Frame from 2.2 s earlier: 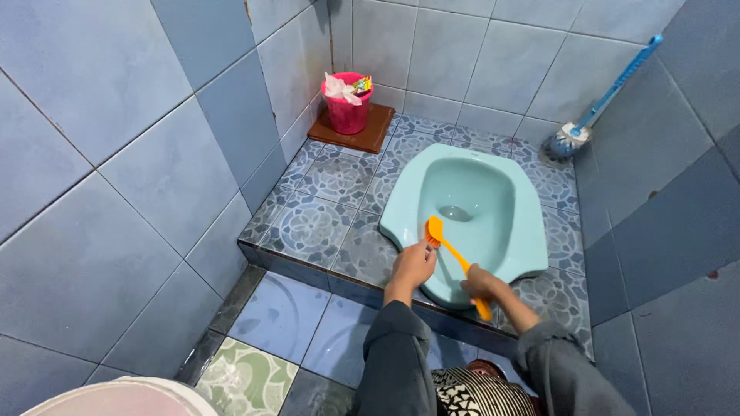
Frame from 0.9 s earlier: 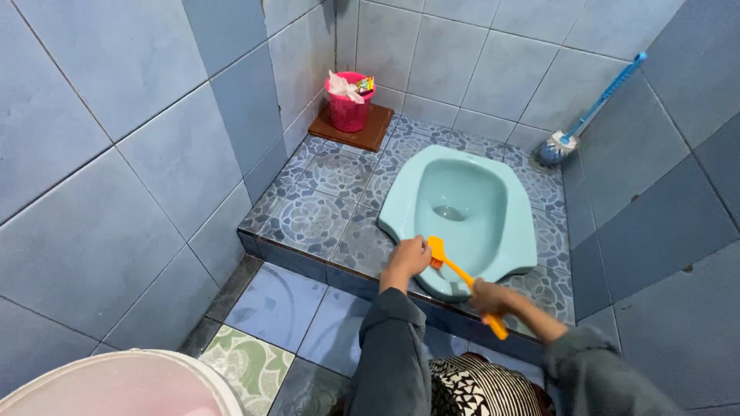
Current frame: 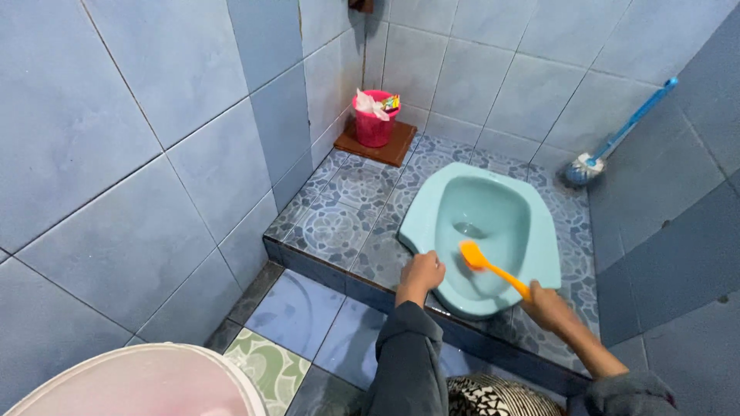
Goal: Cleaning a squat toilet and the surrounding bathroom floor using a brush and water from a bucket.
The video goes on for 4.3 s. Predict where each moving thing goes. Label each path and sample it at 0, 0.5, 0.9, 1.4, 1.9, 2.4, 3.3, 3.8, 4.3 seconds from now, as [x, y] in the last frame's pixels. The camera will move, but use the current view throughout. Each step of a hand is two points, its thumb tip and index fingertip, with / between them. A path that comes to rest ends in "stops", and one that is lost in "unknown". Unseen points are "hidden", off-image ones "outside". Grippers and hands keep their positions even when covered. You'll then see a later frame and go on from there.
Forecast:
orange long-handled scrub brush: [506, 277] [462, 250] [454, 216] [427, 232] [454, 191] [482, 179] [563, 250] [565, 268] [567, 280]
left hand: [443, 267]/[436, 264] [438, 264]/[432, 264] [429, 254]/[423, 255] [426, 234]/[422, 228] [436, 226]/[434, 220] [435, 227]/[433, 218] [470, 261]/[462, 257] [464, 253]/[456, 248] [465, 255]/[458, 250]
right hand: [522, 300]/[532, 291] [478, 278]/[492, 271] [465, 241]/[476, 238] [451, 245]/[459, 240] [470, 215]/[475, 211] [492, 198]/[495, 201] [573, 279]/[578, 284] [576, 300]/[581, 301] [579, 316]/[584, 318]

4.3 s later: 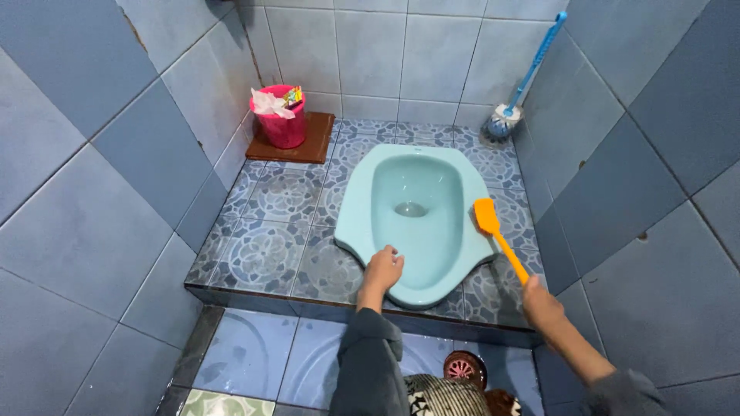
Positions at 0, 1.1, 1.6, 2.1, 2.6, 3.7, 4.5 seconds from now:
orange long-handled scrub brush: [508, 251] [507, 247] [500, 277] [527, 286] [507, 238] [528, 235] [525, 302]
left hand: [401, 258]/[394, 253] [447, 266]/[439, 255] [438, 273]/[429, 263] [456, 282]/[447, 274] [499, 268]/[486, 260] [503, 287]/[500, 278] [475, 294]/[477, 286]
right hand: [524, 285]/[530, 285] [521, 285]/[525, 284] [528, 319]/[535, 304] [529, 315]/[544, 310] [516, 262]/[519, 265] [535, 249]/[533, 262] [541, 336]/[544, 347]

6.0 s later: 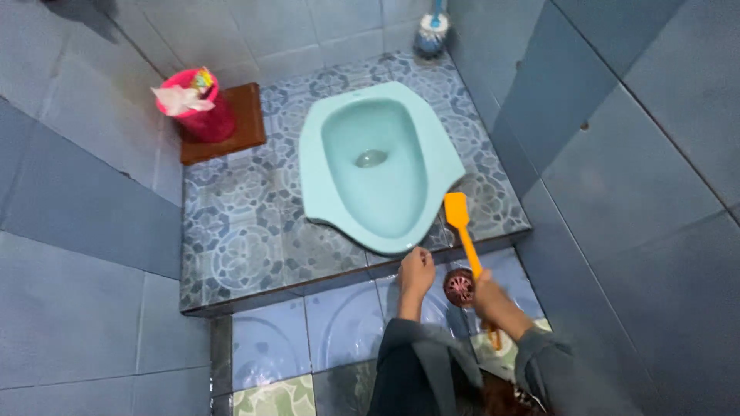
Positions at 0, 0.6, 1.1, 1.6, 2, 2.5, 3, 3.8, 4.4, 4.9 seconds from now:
orange long-handled scrub brush: [471, 253] [483, 235] [493, 260] [484, 282] [481, 286] [475, 266] [481, 264] [484, 270] [472, 279] [524, 272]
left hand: [429, 254]/[426, 254] [430, 296]/[428, 296] [448, 300]/[445, 302] [448, 303]/[443, 301] [446, 301]/[440, 299] [454, 301]/[448, 301] [457, 300]/[452, 297] [471, 311]/[461, 293] [455, 309]/[443, 294] [452, 309]/[441, 297]
right hand: [477, 290]/[484, 281] [476, 276]/[488, 264] [501, 282]/[507, 287] [500, 301]/[503, 315] [502, 318]/[500, 306] [483, 310]/[490, 287] [487, 303]/[496, 285] [504, 301]/[507, 293] [495, 304]/[499, 303] [536, 307]/[539, 305]

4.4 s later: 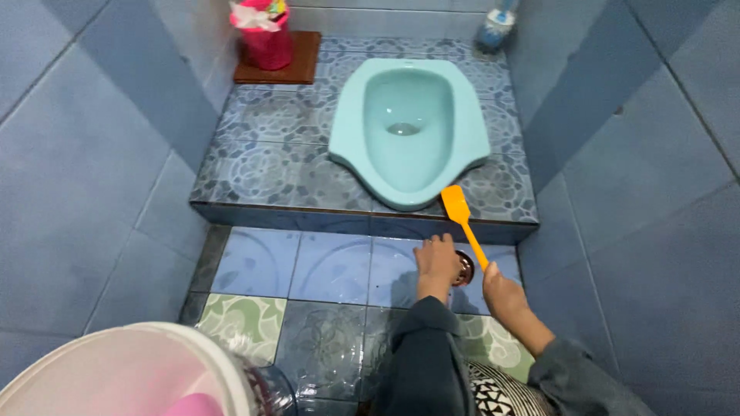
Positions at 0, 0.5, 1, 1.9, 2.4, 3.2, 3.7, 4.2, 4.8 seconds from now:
orange long-handled scrub brush: [476, 247] [528, 253] [512, 236] [452, 235] [455, 218] [440, 232] [449, 219] [463, 215] [445, 231]
left hand: [454, 257]/[447, 242] [451, 258]/[443, 246] [449, 259]/[444, 248] [434, 261]/[436, 277] [436, 235]/[443, 259] [422, 243]/[425, 268] [429, 236]/[438, 258] [447, 233]/[437, 252] [433, 259]/[421, 252]
right hand: [492, 275]/[497, 276] [531, 287]/[535, 287] [497, 262]/[515, 255] [429, 254]/[438, 254] [437, 230]/[452, 231] [422, 236]/[421, 246] [429, 227]/[439, 230] [443, 226]/[454, 229] [424, 235]/[424, 242]

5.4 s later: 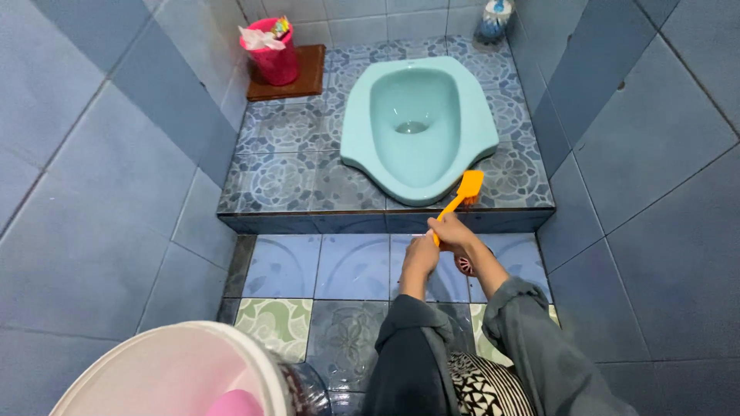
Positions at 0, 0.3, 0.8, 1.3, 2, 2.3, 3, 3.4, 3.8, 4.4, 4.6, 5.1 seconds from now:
orange long-handled scrub brush: [449, 209] [461, 195] [476, 202] [518, 245] [531, 171] [542, 210] [545, 156] [541, 211] [497, 207] [437, 198] [444, 192] [416, 169]
left hand: [434, 234]/[433, 237] [435, 224]/[440, 244] [447, 229]/[444, 243] [455, 255]/[440, 252] [437, 252]/[428, 252] [449, 249]/[439, 246] [447, 237]/[437, 231] [455, 236]/[446, 229] [473, 215]/[461, 205] [420, 229]/[412, 223] [391, 235]/[382, 229] [354, 216]/[345, 213]
right hand: [428, 221]/[431, 226] [436, 216]/[459, 209] [453, 213]/[462, 212] [520, 271]/[527, 279] [536, 197]/[541, 195] [553, 240]/[558, 240] [546, 182]/[552, 182] [550, 235]/[555, 239] [516, 241]/[526, 227] [456, 214]/[457, 210] [449, 204]/[452, 202] [423, 184]/[423, 184]

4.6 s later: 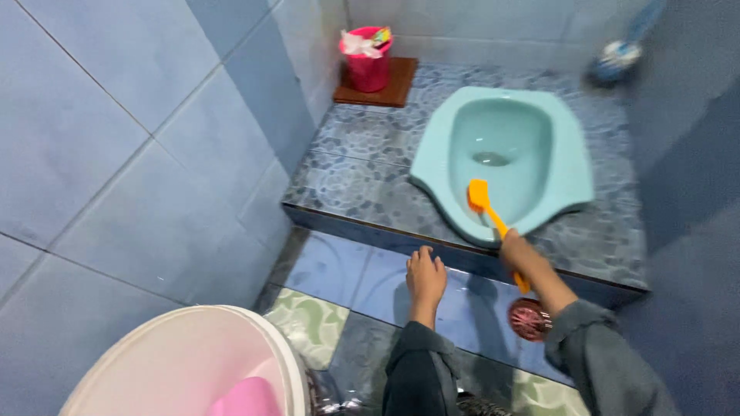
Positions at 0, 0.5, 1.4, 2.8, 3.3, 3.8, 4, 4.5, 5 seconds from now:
orange long-handled scrub brush: [501, 226] [476, 198] [480, 192] [515, 211] [507, 225] [479, 176] [481, 207] [474, 146] [462, 152]
left hand: [438, 258]/[430, 250] [406, 231]/[398, 227] [453, 200]/[445, 191] [489, 209]/[480, 198] [447, 198]/[439, 191] [442, 208]/[434, 201] [432, 204]/[424, 201] [437, 195]/[432, 190] [419, 193]/[417, 190]
right hand: [503, 240]/[507, 239] [481, 214]/[480, 214] [492, 205]/[493, 209] [533, 228]/[532, 230] [528, 250]/[528, 240] [476, 198]/[487, 194] [488, 231]/[496, 222] [470, 166]/[473, 163] [460, 168]/[459, 180]

